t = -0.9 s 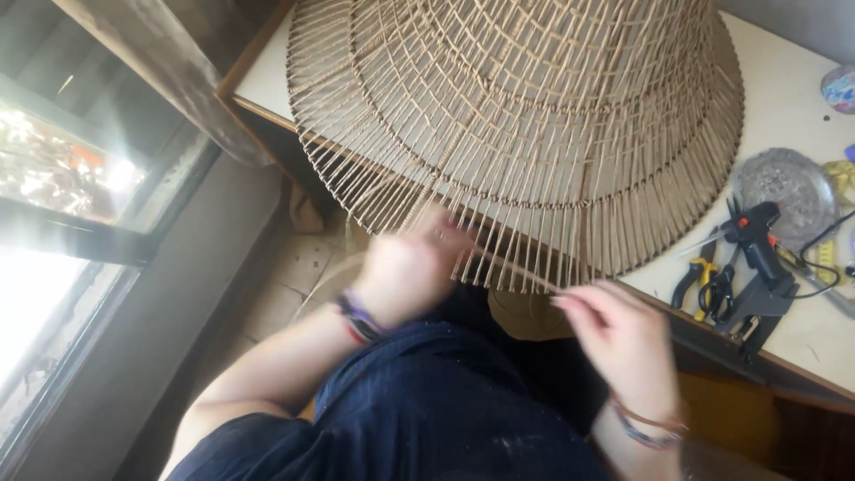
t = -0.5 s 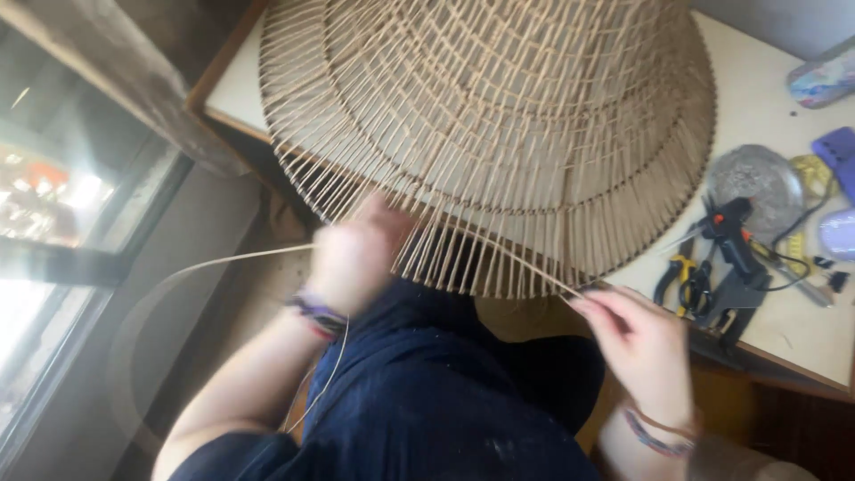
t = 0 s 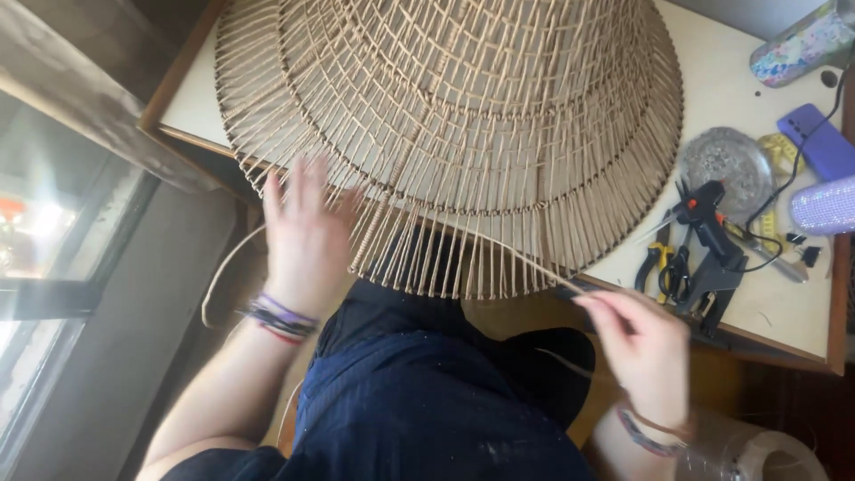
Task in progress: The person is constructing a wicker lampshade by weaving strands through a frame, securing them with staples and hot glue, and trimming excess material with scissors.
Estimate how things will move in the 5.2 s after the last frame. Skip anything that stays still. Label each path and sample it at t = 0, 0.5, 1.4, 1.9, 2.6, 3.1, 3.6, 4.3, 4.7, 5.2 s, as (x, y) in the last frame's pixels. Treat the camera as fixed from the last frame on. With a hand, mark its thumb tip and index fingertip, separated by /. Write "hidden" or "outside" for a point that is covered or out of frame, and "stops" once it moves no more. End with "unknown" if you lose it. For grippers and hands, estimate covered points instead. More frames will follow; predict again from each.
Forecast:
long thin wicker strand: (387, 211) (388, 228) (451, 239) (465, 180) (497, 244) (425, 203) (539, 287) (374, 256) (458, 265) (604, 269)
left hand: (348, 213)/(357, 197) (490, 298)/(524, 260) (423, 262)/(430, 244) (404, 209)/(413, 181) (395, 220)/(396, 217) (462, 257)/(466, 231) (515, 273)/(542, 276) (558, 332)/(606, 276) (595, 328)/(646, 279) (588, 276)/(619, 253)
right hand: (587, 307)/(580, 296) (514, 308)/(514, 300) (569, 297)/(567, 296) (622, 301)/(613, 299) (648, 326)/(646, 327) (573, 307)/(574, 309) (564, 299)/(565, 295) (570, 311)/(567, 307) (600, 315)/(591, 314) (654, 278)/(655, 267)

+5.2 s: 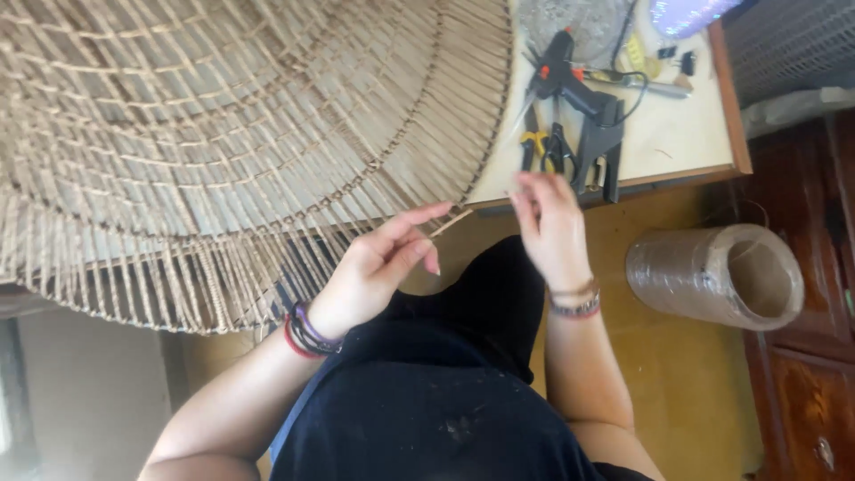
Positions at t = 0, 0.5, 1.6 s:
long thin wicker strand: (438, 230) (386, 227) (118, 238)
yellow and black pliers: (533, 142) (533, 138) (289, 218)
left hand: (426, 245)/(447, 204) (373, 243)/(401, 209) (117, 234)/(118, 225)
right hand: (518, 191)/(517, 178) (529, 161)/(557, 140) (307, 285)/(260, 229)

